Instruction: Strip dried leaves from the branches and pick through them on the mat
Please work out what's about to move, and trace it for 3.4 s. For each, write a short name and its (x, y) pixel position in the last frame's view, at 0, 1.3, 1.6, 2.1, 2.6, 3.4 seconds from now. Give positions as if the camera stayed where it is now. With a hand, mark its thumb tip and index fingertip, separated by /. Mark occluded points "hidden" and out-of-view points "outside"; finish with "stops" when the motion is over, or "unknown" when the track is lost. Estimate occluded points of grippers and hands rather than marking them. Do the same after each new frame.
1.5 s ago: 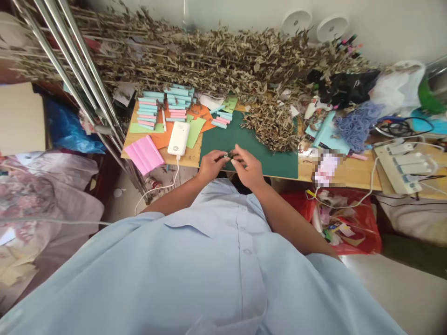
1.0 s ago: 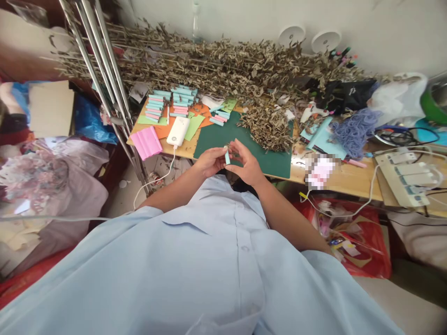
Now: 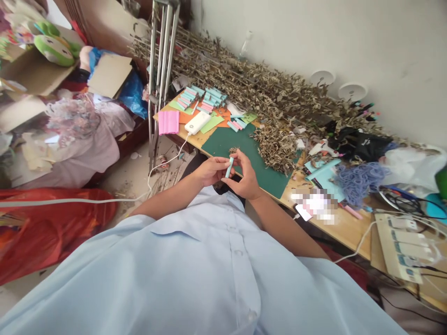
light blue paper tube: (229, 167) (213, 158) (216, 157) hidden hidden hidden
left hand: (232, 163)/(236, 164) (217, 158)/(220, 161) (221, 156)/(222, 160) (176, 98)/(179, 97) (177, 97)/(183, 95) (181, 102)/(176, 94)
right hand: (223, 179)/(237, 150) (211, 168)/(217, 146) (211, 167)/(221, 144) (247, 167)/(261, 155) (247, 168)/(259, 158) (247, 168)/(257, 159)

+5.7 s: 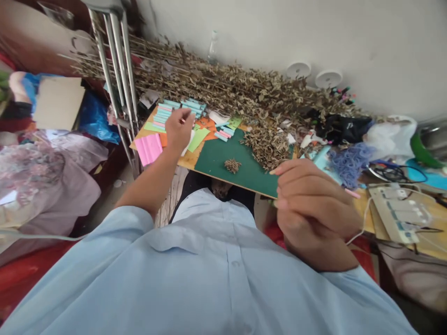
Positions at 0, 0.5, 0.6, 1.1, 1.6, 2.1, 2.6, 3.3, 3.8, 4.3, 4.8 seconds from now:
light blue paper tube: hidden hidden hidden hidden hidden hidden (238, 155) (228, 167) stops
left hand: (192, 116)/(190, 112) (218, 164)/(219, 163) (220, 164)/(220, 162) (226, 170)/(232, 163) (213, 126)/(215, 124) (216, 125)/(217, 125) (234, 160)/(234, 160) (232, 169)/(231, 167) (229, 168)/(230, 167) (231, 170)/(233, 169) (233, 169)/(233, 169)

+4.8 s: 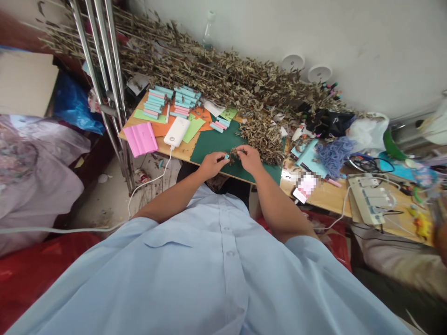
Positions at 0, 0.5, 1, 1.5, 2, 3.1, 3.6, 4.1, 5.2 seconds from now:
light blue paper tube: (226, 157) (228, 156) (232, 157) (236, 158) (231, 153) (223, 157) (222, 158) (222, 158) hidden
left hand: (229, 160)/(229, 160) (231, 160)/(231, 159) (234, 160)/(231, 162) (238, 161)/(236, 162) (232, 157)/(230, 157) (226, 159)/(226, 158) stops
right hand: (238, 152)/(234, 151) (237, 160)/(233, 156) (241, 156)/(239, 156) (237, 153)/(237, 153) (239, 152)/(240, 151) (228, 160)/(224, 160) (226, 156)/(223, 155) (226, 158)/(224, 161) (226, 158)/(224, 160)

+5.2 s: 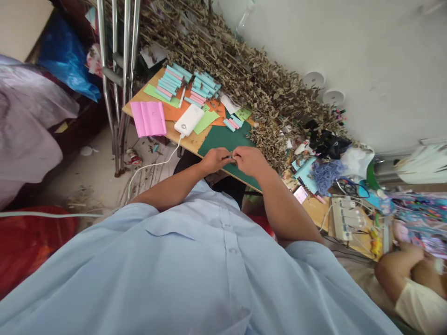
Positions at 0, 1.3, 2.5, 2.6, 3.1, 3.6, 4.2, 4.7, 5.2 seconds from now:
right hand: (236, 158)/(233, 159) (234, 160)/(232, 161) (246, 158)/(243, 149) (244, 158)/(236, 149) (248, 151)/(247, 146) (236, 157)/(230, 150) (233, 157)/(229, 161) (234, 157)/(232, 156) (232, 156)/(232, 157)

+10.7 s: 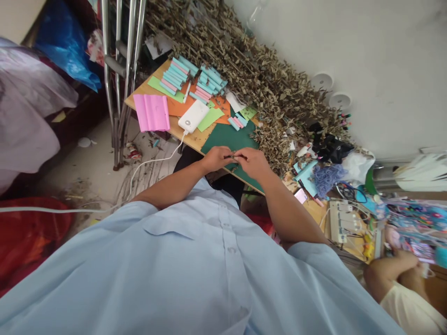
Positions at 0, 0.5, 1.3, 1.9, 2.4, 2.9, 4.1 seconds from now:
right hand: (237, 157)/(234, 159) (236, 159)/(232, 160) (235, 158)/(233, 158) (238, 159)/(234, 158) (236, 168)/(234, 170) (235, 158)/(234, 159) (234, 157)/(232, 159)

